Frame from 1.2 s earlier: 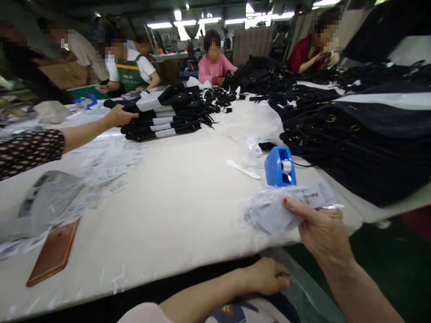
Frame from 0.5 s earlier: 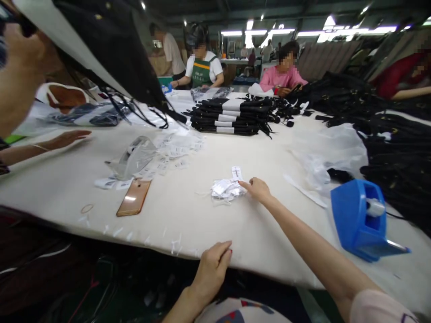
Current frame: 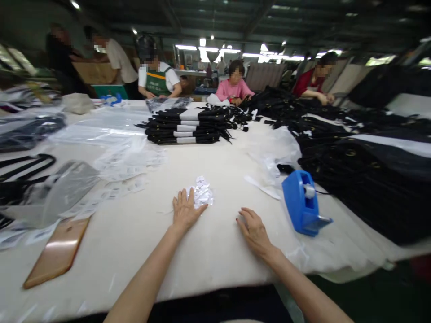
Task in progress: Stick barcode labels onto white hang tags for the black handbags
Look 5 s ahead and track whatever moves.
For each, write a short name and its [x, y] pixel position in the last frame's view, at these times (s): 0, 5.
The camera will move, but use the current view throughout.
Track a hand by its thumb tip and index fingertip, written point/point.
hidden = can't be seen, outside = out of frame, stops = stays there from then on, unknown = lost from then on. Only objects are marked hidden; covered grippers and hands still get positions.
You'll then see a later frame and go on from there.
left hand: [204, 204]/[191, 188] [274, 166]/[267, 157]
right hand: [241, 220]/[239, 213] [283, 175]/[280, 174]

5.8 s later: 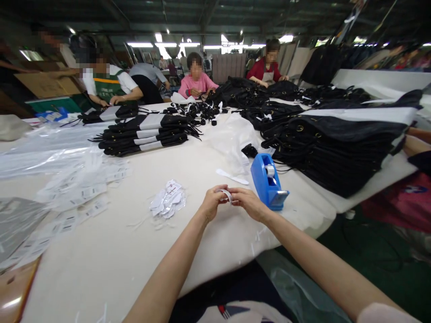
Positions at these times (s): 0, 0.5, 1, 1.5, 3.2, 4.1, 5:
short curled barcode label strip: [227, 196] [228, 206] [227, 199] [226, 199] [227, 205] stops
long barcode label strip: hidden hidden [249, 156] [252, 154] [241, 159] [230, 188] [235, 191]
left hand: [228, 195]/[230, 187] [216, 201]/[225, 187] [247, 150]/[243, 145] [249, 149]/[244, 147] [236, 162]/[239, 158] [199, 218]/[203, 212] unknown
right hand: [231, 195]/[226, 192] [233, 208]/[232, 196] [239, 201]/[236, 195] [240, 202]/[236, 198] unknown

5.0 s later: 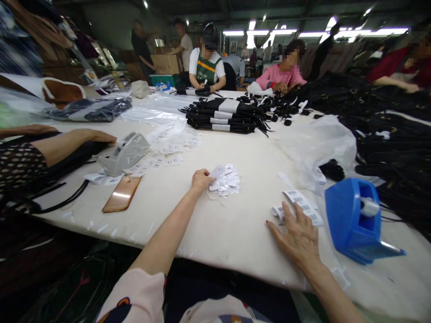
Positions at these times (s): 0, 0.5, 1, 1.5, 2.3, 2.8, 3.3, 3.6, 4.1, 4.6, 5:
small stack of white hang tags with strings: hidden [258, 178] [246, 174] [251, 179] [251, 181] [253, 185] [259, 186] [260, 192] [253, 210] [251, 229] [251, 223]
right hand: [274, 219]/[285, 202] [257, 183]/[266, 170] [251, 177]/[251, 181] [255, 172]/[255, 176] [251, 187]/[251, 186] [259, 186]/[259, 189] [267, 186]/[269, 190] [266, 193]/[265, 194] [267, 221]/[264, 217] [262, 232]/[264, 235] [263, 236]/[266, 222]

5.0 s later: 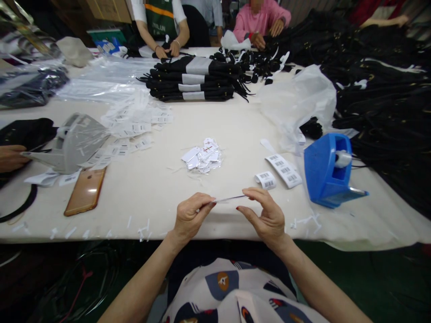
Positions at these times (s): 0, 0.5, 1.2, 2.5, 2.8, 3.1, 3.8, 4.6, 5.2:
small stack of white hang tags with strings: [230, 198] [226, 194] [223, 201] [220, 204] [222, 203] [224, 203] [224, 211] stops
short curled barcode label strip: [266, 180] [266, 180] [266, 180] [266, 180] [266, 180] [264, 180] [260, 195] [237, 181] [243, 187]
left hand: [214, 205]/[217, 203] [211, 203]/[214, 204] [212, 206]/[212, 203] [204, 201]/[200, 201] [213, 212]/[218, 210] [207, 205]/[218, 206] [260, 198]/[257, 200] [234, 187]/[231, 191] [237, 197]/[233, 202]
right hand: [242, 208]/[245, 194] [242, 213]/[242, 194] [234, 201]/[234, 197] [231, 203]/[234, 197] [231, 202]/[233, 198] [254, 188]/[261, 178] [257, 205]/[272, 189] [227, 251]/[229, 259] [231, 251]/[232, 257]

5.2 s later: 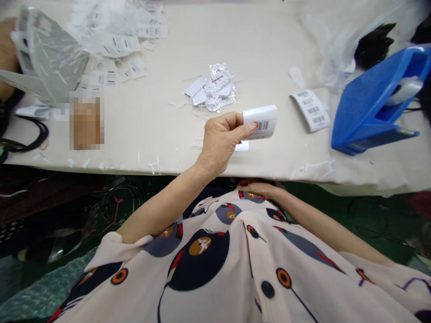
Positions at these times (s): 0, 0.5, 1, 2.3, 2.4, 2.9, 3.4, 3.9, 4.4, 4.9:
short curled barcode label strip: [260, 122] [261, 133] [256, 132] [256, 145] [253, 145] [260, 157] [259, 175] [255, 161] [258, 168] [258, 172]
left hand: [255, 125]/[250, 131] [257, 136]/[252, 142] [256, 133]/[248, 139] [254, 141]/[251, 145] [253, 140]/[249, 145] [258, 144]/[255, 140] [274, 169]/[273, 169] [264, 150]/[262, 152] [265, 160]/[270, 166] [267, 162]/[268, 171]
right hand: [235, 188]/[235, 192] [243, 195]/[244, 194] [282, 207]/[283, 211] [216, 190]/[211, 190] [241, 193]/[233, 193] [274, 147]/[280, 141] [273, 161]/[266, 155] [264, 162]/[265, 145] [270, 167]/[265, 155] [275, 163]/[265, 160]

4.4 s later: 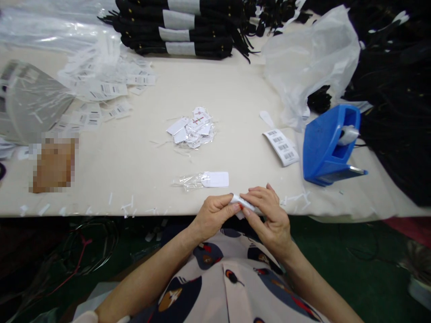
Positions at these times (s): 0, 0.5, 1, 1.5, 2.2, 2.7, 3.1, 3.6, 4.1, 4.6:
short curled barcode label strip: [240, 205] [240, 208] [242, 208] [243, 208] [249, 178] [265, 166] stops
single barcode sticker: hidden hidden hidden hidden [275, 205] [268, 218] [246, 219] [237, 204] [224, 197] [219, 182]
left hand: [241, 205]/[248, 209] [244, 206]/[247, 214] [245, 207]/[241, 216] [246, 207]/[243, 216] [256, 181]/[258, 178] [235, 191]/[234, 196] [239, 205]/[235, 212] [231, 208]/[226, 216] [217, 201]/[214, 209] [202, 193]/[209, 190]
right hand: [247, 211]/[241, 199] [252, 206]/[243, 202] [253, 206]/[245, 201] [255, 204]/[252, 203] [284, 214]/[295, 203] [273, 216]/[285, 197] [257, 224]/[263, 198] [242, 204]/[254, 206] [239, 200]/[236, 193] [228, 181]/[229, 184]

